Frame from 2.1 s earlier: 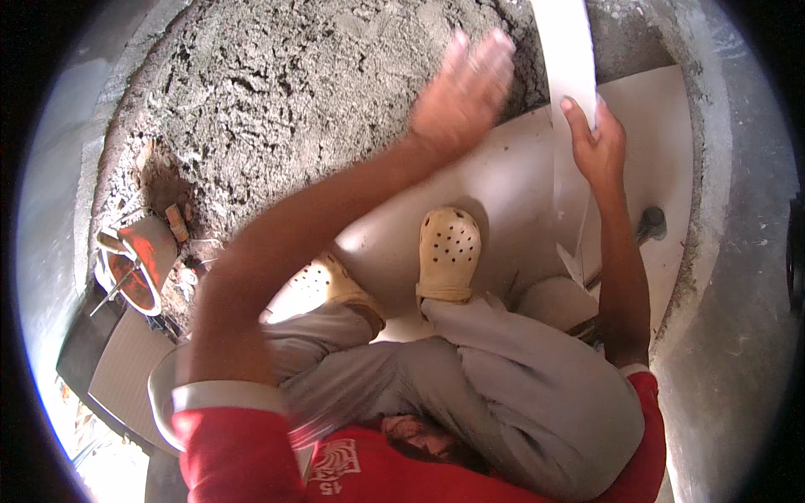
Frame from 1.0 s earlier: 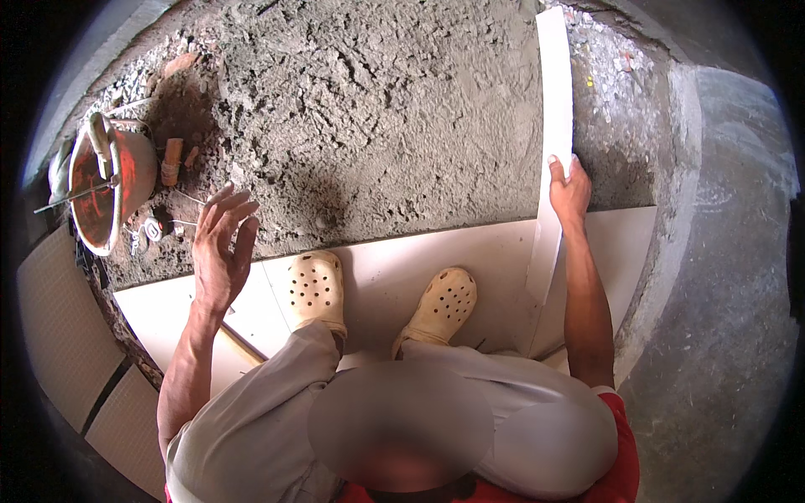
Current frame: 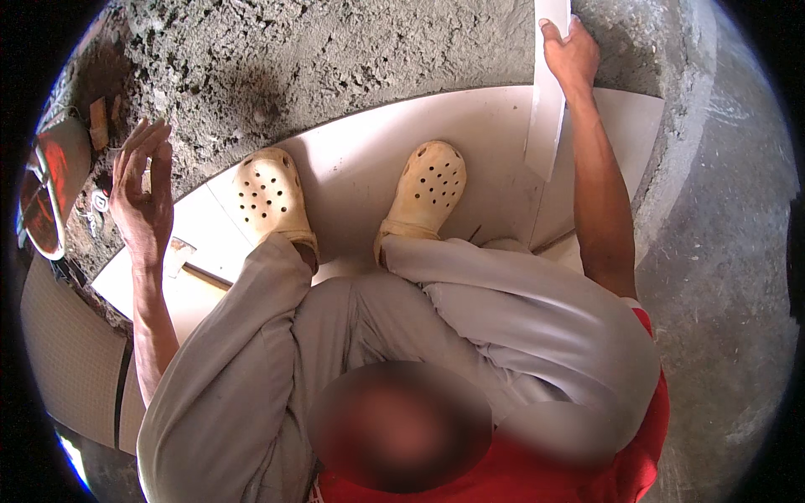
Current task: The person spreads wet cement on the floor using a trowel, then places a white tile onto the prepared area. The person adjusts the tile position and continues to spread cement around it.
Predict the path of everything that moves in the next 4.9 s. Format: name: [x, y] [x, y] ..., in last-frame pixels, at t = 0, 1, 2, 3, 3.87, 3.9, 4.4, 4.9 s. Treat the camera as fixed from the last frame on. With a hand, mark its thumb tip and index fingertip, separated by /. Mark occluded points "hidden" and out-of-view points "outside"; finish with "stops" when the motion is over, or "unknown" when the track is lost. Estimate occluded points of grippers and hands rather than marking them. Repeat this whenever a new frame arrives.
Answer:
long white tile strip: [551, 31] [546, 18] [541, 39] [537, 67] [551, 72] [552, 72] [546, 63] [524, 26]
left hand: [161, 149]/[164, 125] [175, 141]/[177, 126] outside outside [548, 2]/[557, 0] [549, 0]/outside outside outside
right hand: [543, 22]/[559, 23] [540, 24]/[552, 28] [535, 32]/[551, 33] [519, 142]/[539, 142] [535, 145]/[549, 144] [536, 144]/[549, 144] [534, 143]/[544, 140] [514, 144]/[526, 145]

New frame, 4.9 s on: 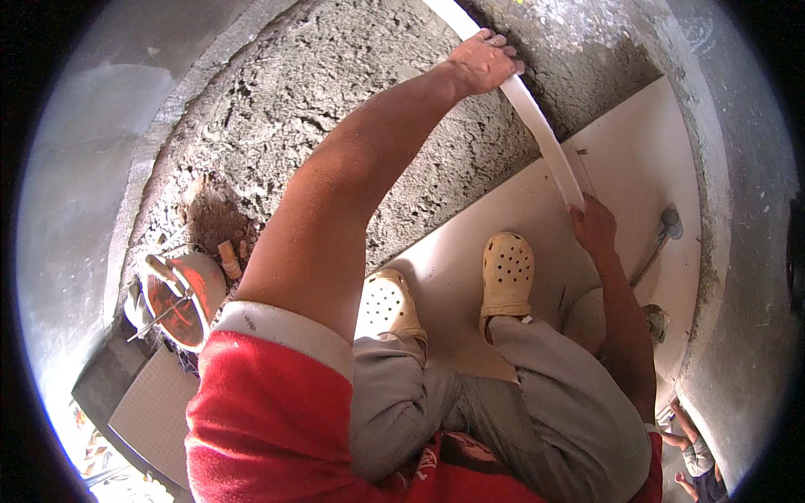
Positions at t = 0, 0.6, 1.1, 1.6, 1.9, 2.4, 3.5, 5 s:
long white tile strip: [526, 107] [516, 125] [500, 142] [490, 139] [493, 145] [474, 154] [384, 185] [341, 222]
left hand: [504, 71]/[515, 67] [483, 88]/[493, 79] [462, 93]/[472, 87] [454, 100]/[466, 96] [459, 102]/[471, 98] [440, 120]/[452, 112] [361, 169]/[375, 160] [304, 208]/[326, 191]
right hand: [569, 206]/[580, 201] [561, 218]/[573, 210] [544, 230]/[558, 228] [541, 243]/[555, 231] [533, 239]/[549, 239] [526, 249]/[545, 252] [450, 292]/[472, 294] [422, 313]/[441, 308]

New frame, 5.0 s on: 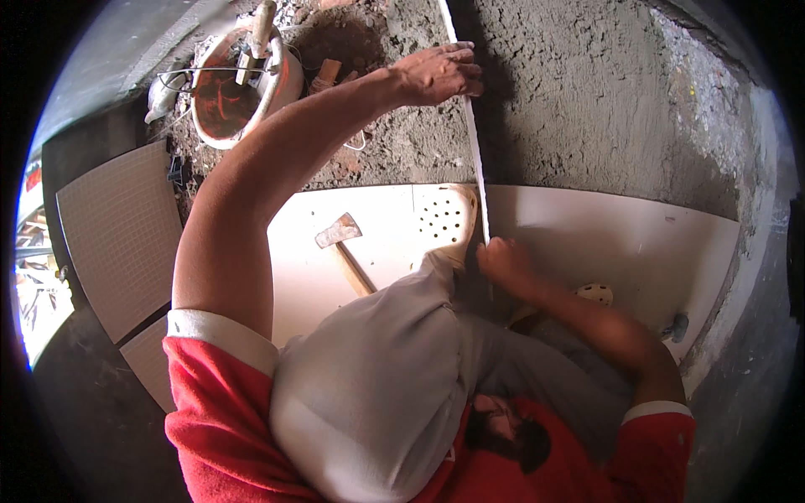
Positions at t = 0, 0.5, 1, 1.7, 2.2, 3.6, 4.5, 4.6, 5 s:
long white tile strip: [469, 123] [434, 117] [494, 78] [725, 151] [705, 177] [686, 144] [710, 162] [708, 161] [697, 158]
left hand: [448, 87]/[476, 89] [413, 98]/[434, 99] [481, 63]/[480, 61] [639, 63]/[654, 50] [714, 219]/[665, 193] [661, 184]/[642, 145] [684, 197]/[677, 164] [678, 196]/[672, 164] [665, 194]/[649, 160]
right hand: [474, 253]/[489, 262] [482, 251]/[493, 258] [600, 200]/[612, 194] [731, 232]/[726, 230] [709, 165]/[688, 159] [722, 157]/[731, 121] [710, 159]/[704, 122] [712, 155]/[704, 121] [733, 163]/[729, 137]

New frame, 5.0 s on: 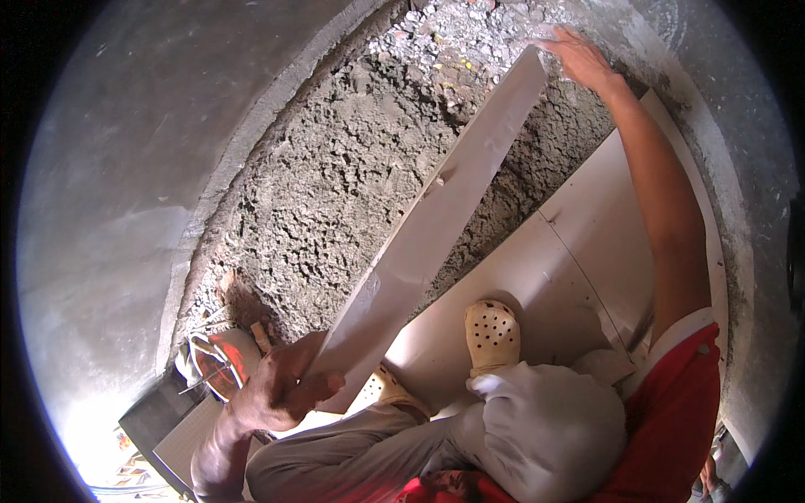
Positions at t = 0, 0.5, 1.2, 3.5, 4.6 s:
long white tile strip: [440, 216] [348, 262] [617, 60] [602, 20] [532, 69]
left hand: [338, 383]/[340, 346] [346, 388]/[358, 335] [356, 322]/[349, 287] [321, 379]/[320, 373] [274, 378]/[270, 375]
right hand: [571, 56]/[541, 40] [553, 59]/[563, 51] [660, 38]/[673, 25] outside [297, 262]/[271, 263]

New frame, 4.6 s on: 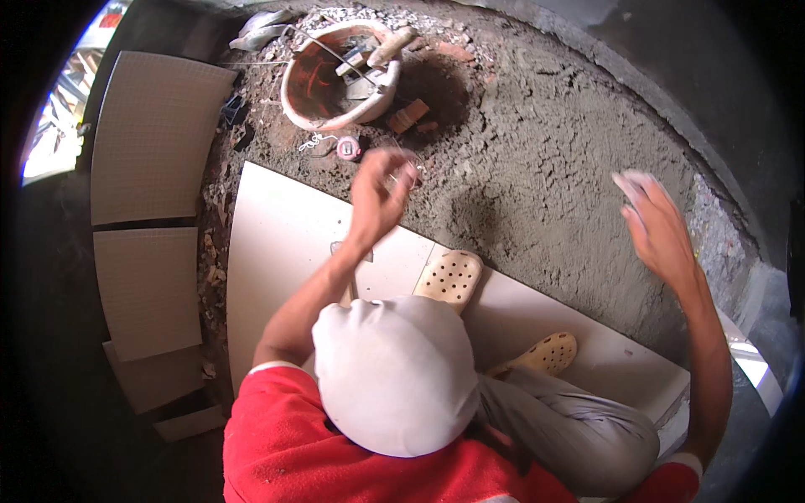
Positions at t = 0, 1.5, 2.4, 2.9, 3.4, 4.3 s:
rounded trowel with wooden handle: hidden [694, 373] [611, 497] [679, 284] [696, 274] [696, 274]
pointed steel trowel with wooden handle: hidden hidden hidden hidden [494, 495] [476, 496]
left hand: [410, 170]/[408, 162] [482, 219]/[481, 218] [578, 268]/[595, 277] [526, 294]/[519, 279] [505, 279]/[498, 261] [558, 266]/[557, 258]
right hand: [636, 214]/[623, 180] [669, 424]/[674, 416] outside [670, 300]/[666, 302] [600, 452]/[601, 461] outside

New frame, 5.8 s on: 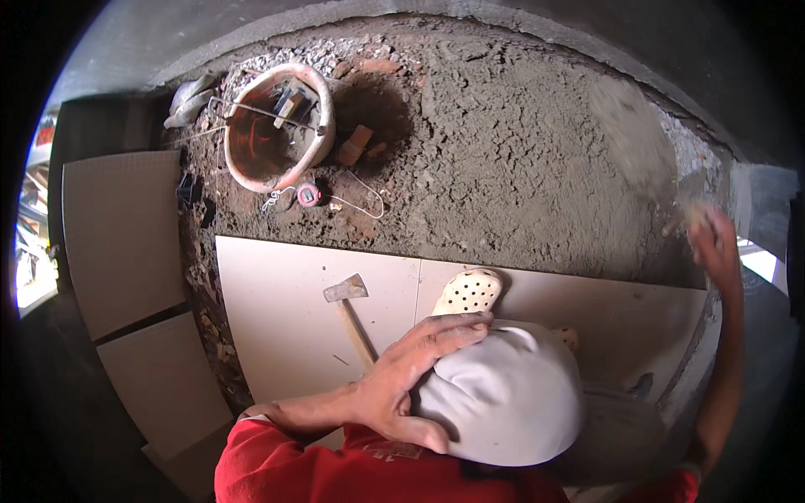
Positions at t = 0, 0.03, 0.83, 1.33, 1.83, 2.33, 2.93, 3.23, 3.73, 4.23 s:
pointed steel trowel with wooden handle: [654, 170] [642, 141] [516, 86] [503, 114] [499, 106] [534, 78] [539, 82] [507, 73] [477, 72] [511, 72]
left hand: [433, 456]/[475, 322] [438, 456]/[472, 322] [423, 475]/[434, 350] [419, 473]/[434, 349] [415, 473]/[424, 350] [410, 462]/[422, 357] [410, 447]/[418, 348] [398, 471]/[416, 361] [391, 471]/[419, 354] [391, 466]/[420, 350]
right hand: [699, 241]/[698, 224] [697, 208]/[696, 189] [543, 97]/[543, 103] [537, 128]/[541, 132] [529, 118]/[537, 118] [563, 94]/[567, 94] [560, 102]/[568, 112] [536, 88]/[542, 89] [500, 81]/[496, 99] [529, 91]/[538, 98]

